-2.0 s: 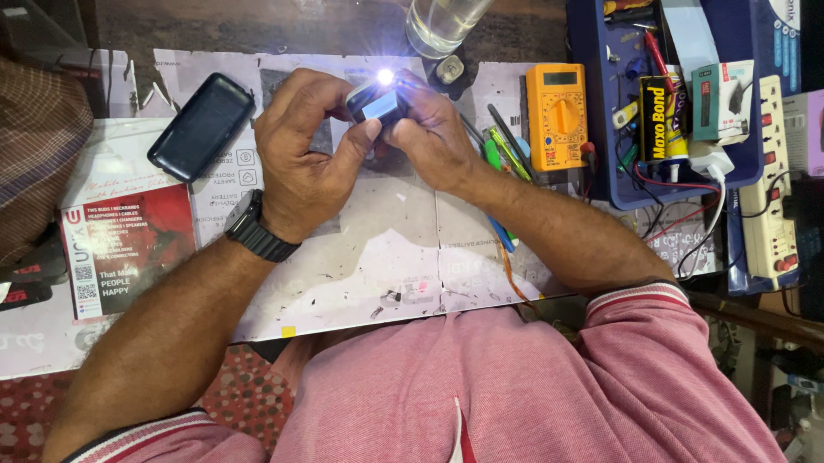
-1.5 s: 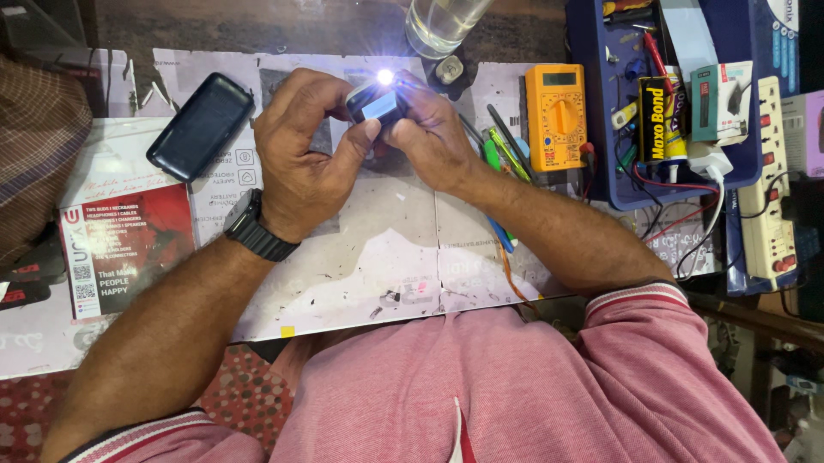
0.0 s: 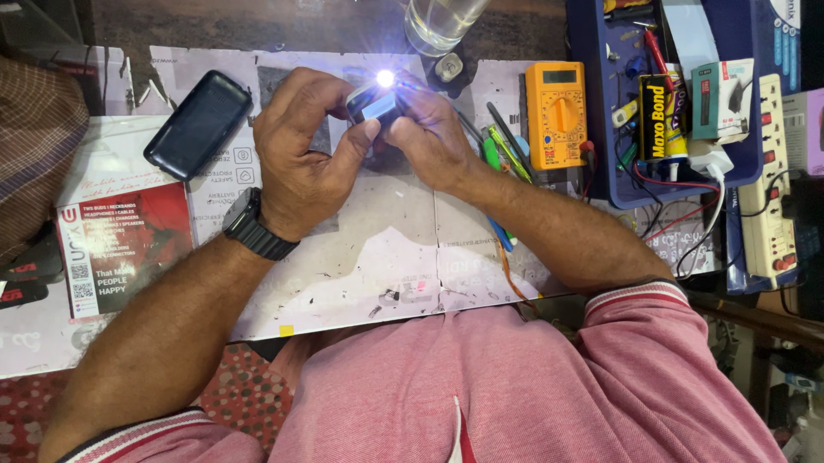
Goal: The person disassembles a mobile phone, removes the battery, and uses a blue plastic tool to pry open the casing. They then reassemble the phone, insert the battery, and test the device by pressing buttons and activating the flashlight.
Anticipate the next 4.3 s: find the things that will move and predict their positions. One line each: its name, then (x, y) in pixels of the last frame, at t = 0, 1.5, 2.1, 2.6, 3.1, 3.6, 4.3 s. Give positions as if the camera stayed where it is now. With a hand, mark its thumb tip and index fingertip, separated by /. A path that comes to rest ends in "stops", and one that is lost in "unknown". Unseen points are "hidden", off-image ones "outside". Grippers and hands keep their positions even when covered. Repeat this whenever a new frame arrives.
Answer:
black keypad mobile phone: (379, 107) (367, 91) (365, 93) (367, 95) (373, 98) stops
left hand: (375, 120)/(360, 93) (352, 96)/(335, 81) (359, 120)/(342, 80) (357, 118)/(342, 75) (355, 118)/(344, 84) (359, 128)/(353, 77) (360, 130)/(364, 75)
right hand: (388, 124)/(367, 111) (391, 132)/(372, 90) (393, 133)/(368, 81) (385, 155)/(363, 97) (388, 150)/(371, 77) (395, 135)/(369, 86) (399, 132)/(364, 90)

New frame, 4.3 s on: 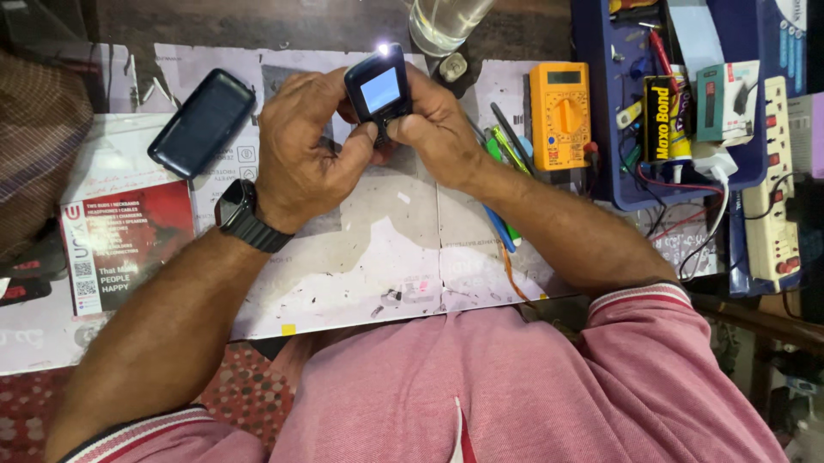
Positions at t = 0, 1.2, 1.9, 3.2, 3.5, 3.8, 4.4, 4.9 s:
left hand: (364, 127)/(368, 71) (365, 130)/(370, 82) (361, 137)/(372, 81) (362, 135)/(372, 85) (364, 135)/(372, 90) stops
right hand: (402, 129)/(368, 86) (404, 131)/(372, 91) (401, 138)/(366, 100) (400, 134)/(369, 102) (399, 134)/(369, 97) (397, 133)/(370, 111) (399, 129)/(372, 104) (399, 132)/(374, 113)

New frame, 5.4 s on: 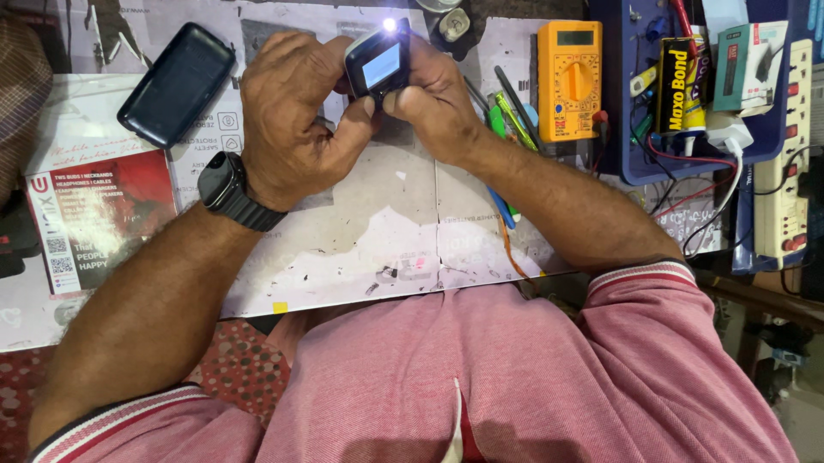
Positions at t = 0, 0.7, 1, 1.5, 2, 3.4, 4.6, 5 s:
black keypad mobile phone: (380, 68) (377, 73) (379, 74) (378, 76) (375, 75) (365, 55) (371, 62) (371, 64)
left hand: (368, 102)/(361, 56) (366, 101)/(359, 52) (363, 103)/(362, 48) (363, 103)/(365, 51) (360, 101)/(362, 45) (349, 90)/(343, 35) (355, 98)/(354, 49) (353, 98)/(352, 59)
right hand: (397, 101)/(363, 61) (393, 100)/(371, 86) (391, 100)/(367, 83) (391, 98)/(370, 84) (390, 101)/(374, 91) (400, 98)/(357, 47) (394, 97)/(359, 51) (396, 96)/(359, 61)

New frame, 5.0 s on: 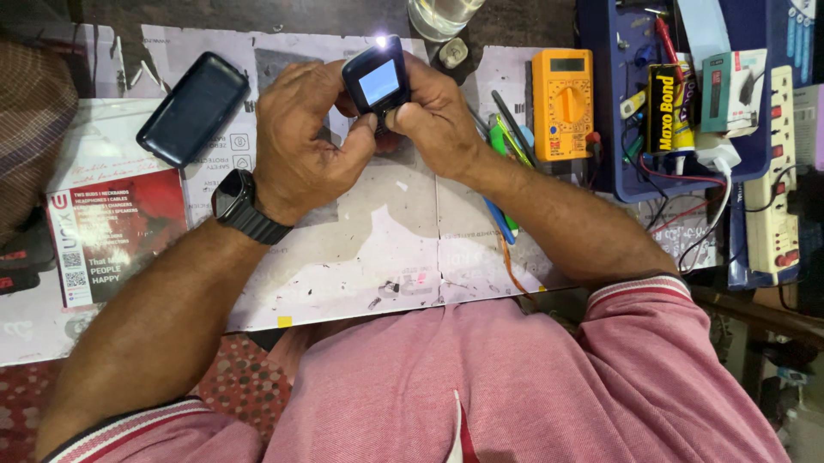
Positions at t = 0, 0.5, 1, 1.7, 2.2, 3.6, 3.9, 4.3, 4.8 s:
left hand: (362, 119)/(362, 83) (363, 121)/(365, 80) (363, 121)/(365, 82) (361, 110)/(358, 78) (361, 111)/(358, 83) (363, 117)/(363, 88) (353, 108)/(349, 59) (357, 112)/(350, 59) (361, 102)/(342, 42)
right hand: (401, 116)/(367, 85) (400, 119)/(366, 82) (401, 120)/(366, 81) (402, 122)/(363, 81) (403, 121)/(365, 82) (399, 122)/(364, 106) (398, 124)/(369, 70) (396, 124)/(368, 77) (399, 127)/(367, 55)

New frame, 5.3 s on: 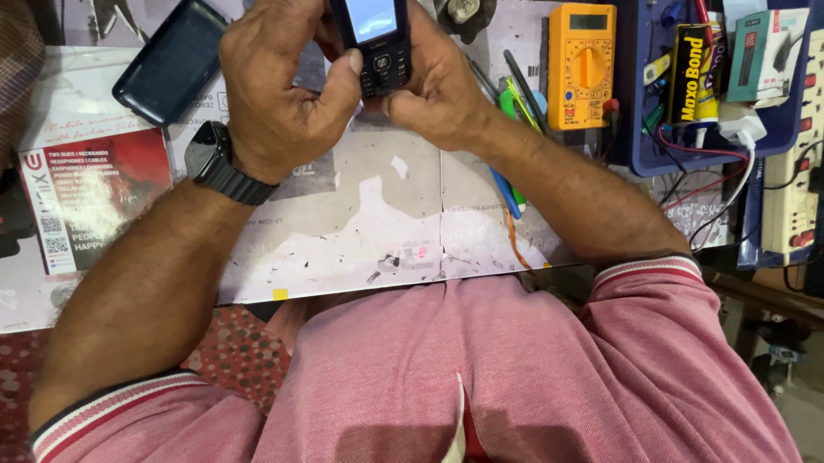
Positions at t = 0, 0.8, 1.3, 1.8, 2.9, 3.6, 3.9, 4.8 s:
left hand: (344, 54)/outside (355, 60)/outside (358, 65)/outside (358, 63)/outside (359, 68)/(355, 4) (359, 69)/(361, 6) (362, 70)/(364, 8) (359, 73)/(364, 13)
right hand: (392, 96)/(366, 20) (378, 91)/(363, 21) (381, 97)/(358, 22) (397, 91)/(364, 28) (400, 81)/(367, 30) stops

